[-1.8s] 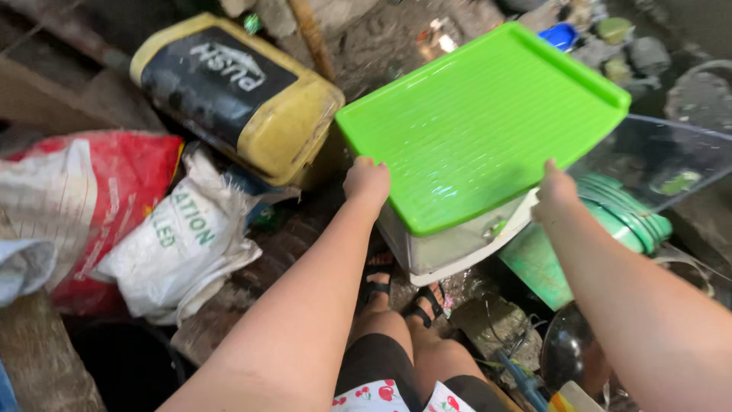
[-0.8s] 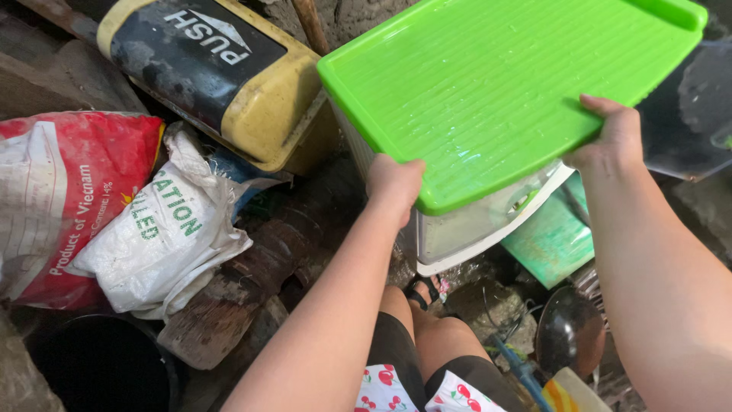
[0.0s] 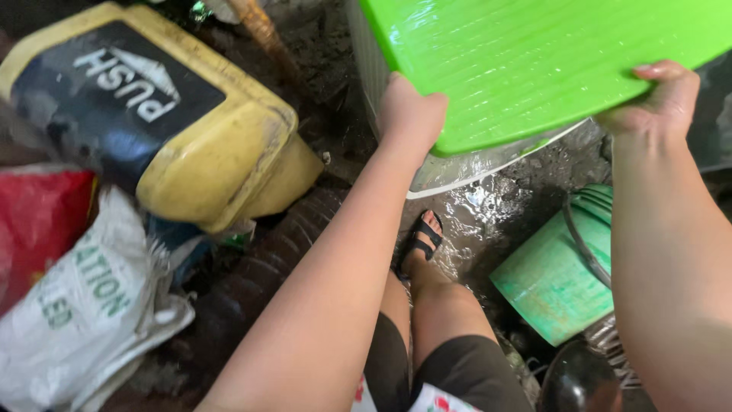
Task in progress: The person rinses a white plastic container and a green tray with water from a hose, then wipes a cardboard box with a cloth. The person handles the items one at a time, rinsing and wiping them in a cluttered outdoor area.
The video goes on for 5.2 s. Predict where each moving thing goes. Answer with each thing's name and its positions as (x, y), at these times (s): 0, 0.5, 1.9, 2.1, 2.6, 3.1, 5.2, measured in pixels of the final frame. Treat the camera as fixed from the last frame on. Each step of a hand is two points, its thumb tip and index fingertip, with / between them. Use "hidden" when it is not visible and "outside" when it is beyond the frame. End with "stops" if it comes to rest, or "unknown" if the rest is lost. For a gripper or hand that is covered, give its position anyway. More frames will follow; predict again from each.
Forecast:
white plastic dish cabinet with green top: (526, 63) (502, 47) outside outside (528, 12) (583, 25) outside
green plastic bucket: (560, 275) (560, 275) (611, 226) (584, 214) (551, 229) (522, 239) (522, 239)
left hand: (438, 98)/(413, 82) (445, 68)/(433, 52) outside outside outside outside outside
right hand: (642, 73)/(638, 47) (653, 38)/(616, 36) (585, 265)/(600, 264) (553, 238)/(556, 233) (519, 239)/(524, 248) (647, 95)/(607, 98) outside

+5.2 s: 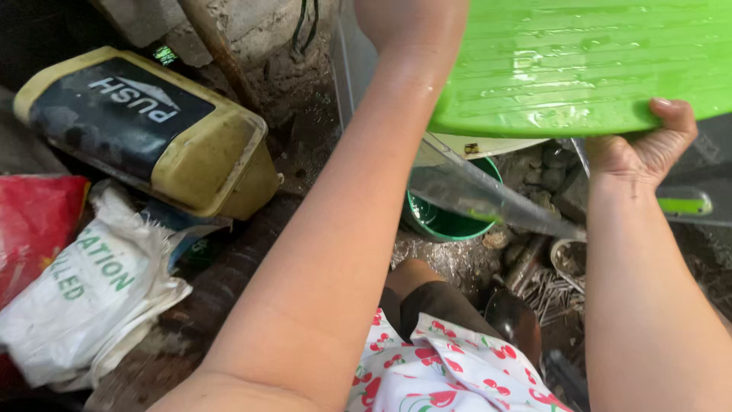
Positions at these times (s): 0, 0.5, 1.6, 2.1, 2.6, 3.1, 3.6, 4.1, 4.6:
white plastic dish cabinet with green top: (560, 69) (624, 164) (535, 198) (620, 166) (651, 204) (626, 187) (611, 190) (621, 200) (565, 218)
left hand: outside (481, 101)/(456, 113) (375, 161)/(362, 166) (416, 114)/(395, 116) (484, 85)/(457, 79) (556, 98)/(539, 23) (618, 212)/(660, 134) (627, 285)/(699, 238) (563, 318)/(607, 278)
right hand: (661, 100)/(658, 64) (693, 229)/(694, 180) (606, 236)/(588, 198) (714, 236)/(716, 173) (654, 275)/(664, 221) (630, 281)/(634, 241) (593, 298)/(557, 265) (577, 315)/(523, 284) (540, 315)/(489, 283)

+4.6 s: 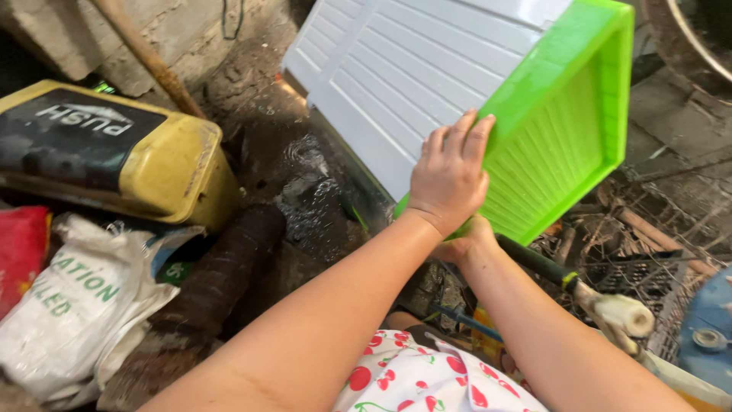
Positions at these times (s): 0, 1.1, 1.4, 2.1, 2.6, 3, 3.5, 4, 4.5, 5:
white plastic dish cabinet with green top: (463, 103) (442, 151) (436, 157) (444, 163) (413, 165) (411, 139) (384, 133) (377, 138) (399, 106) (397, 85)
left hand: (477, 168)/(488, 115) (366, 162)/(352, 122) (385, 134)/(349, 97) (393, 123)/(367, 90) (381, 110)/(340, 93) outside outside outside outside outside
right hand: (474, 195)/(432, 186) (584, 103)/(555, 124) (546, 123)/(530, 146) (547, 173)/(544, 191) (519, 171)/(507, 192) (543, 113)/(537, 131) (527, 162)/(511, 200) (528, 175)/(491, 201) (554, 154)/(537, 162) (534, 128)/(512, 132)

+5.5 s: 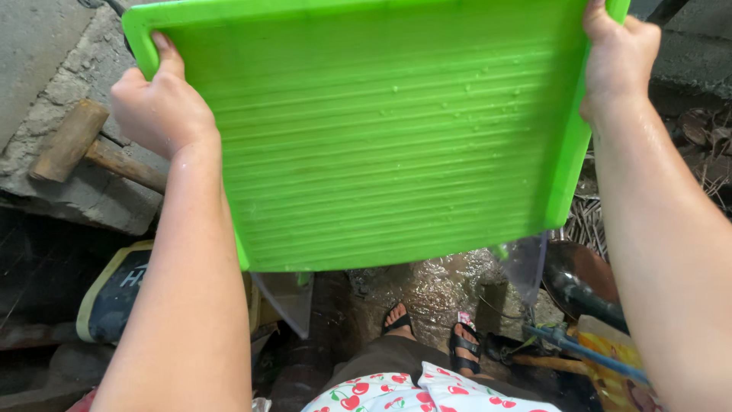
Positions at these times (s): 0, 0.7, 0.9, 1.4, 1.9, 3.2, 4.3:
white plastic dish cabinet with green top: (389, 132) (419, 146) (422, 156) (427, 167) (406, 184) (421, 211) (487, 250)
left hand: (158, 27)/(181, 72) (257, 72)/(264, 95) (271, 97)/(277, 119) (285, 133)/(291, 149) (267, 222)/(290, 221) (349, 302)/(343, 300) (403, 335)/(399, 334)
right hand: outside/(573, 25) (584, 37)/(575, 65) (578, 60)/(567, 84) (570, 76)/(564, 95) (561, 184)/(584, 178) (548, 256)/(539, 253) (560, 292)/(555, 294)

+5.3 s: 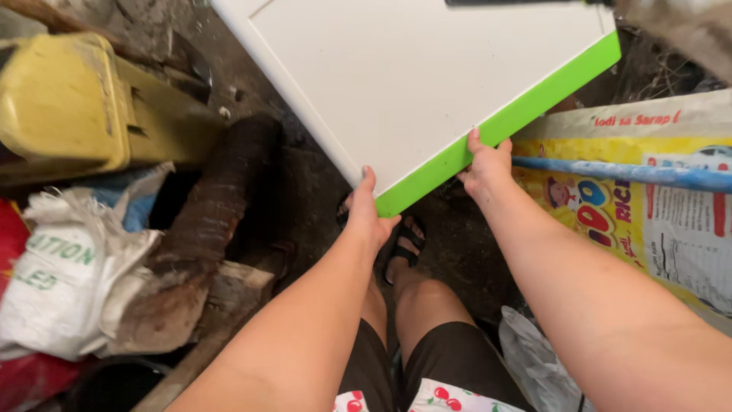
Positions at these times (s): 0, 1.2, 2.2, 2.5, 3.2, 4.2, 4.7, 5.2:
white plastic dish cabinet with green top: (417, 80) (415, 103) (398, 47) (383, 23) (383, 23) (383, 40) (376, 15) outside
left hand: (371, 169)/(367, 184) (393, 150)/(358, 162) (322, 113)/(306, 115) (401, 35)/(402, 44) outside outside (297, 9)/outside (302, 17)/outside
right hand: (472, 133)/(492, 127) (482, 145)/(472, 147) outside outside outside outside/(412, 2) outside outside

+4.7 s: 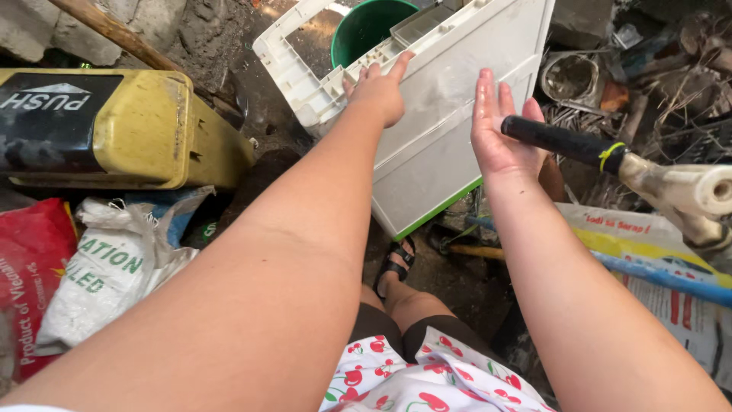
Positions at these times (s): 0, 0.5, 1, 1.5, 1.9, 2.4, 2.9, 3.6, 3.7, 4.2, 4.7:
white plastic dish cabinet with green top: (417, 103) (411, 91) (405, 81) (412, 61) (414, 60) (412, 65) (417, 73) (419, 91) stops
left hand: (379, 106)/(407, 53) (383, 113)/(394, 63) (376, 110)/(394, 70) (390, 94)/(405, 55) (374, 94)/(393, 44) (371, 110)/(373, 62) (375, 133)/(361, 85) (472, 100)/(479, 94) (463, 117)/(473, 116) (259, 238)/(267, 225) outside
right hand: (530, 102)/(506, 82) (544, 90)/(523, 55) (549, 98)/(541, 65) (483, 92)/(447, 96) (493, 97)/(461, 102) (483, 137)/(466, 135) (459, 164)/(441, 158) (692, 195)/(731, 179) (673, 193)/(714, 174) (358, 317)/(350, 285) outside

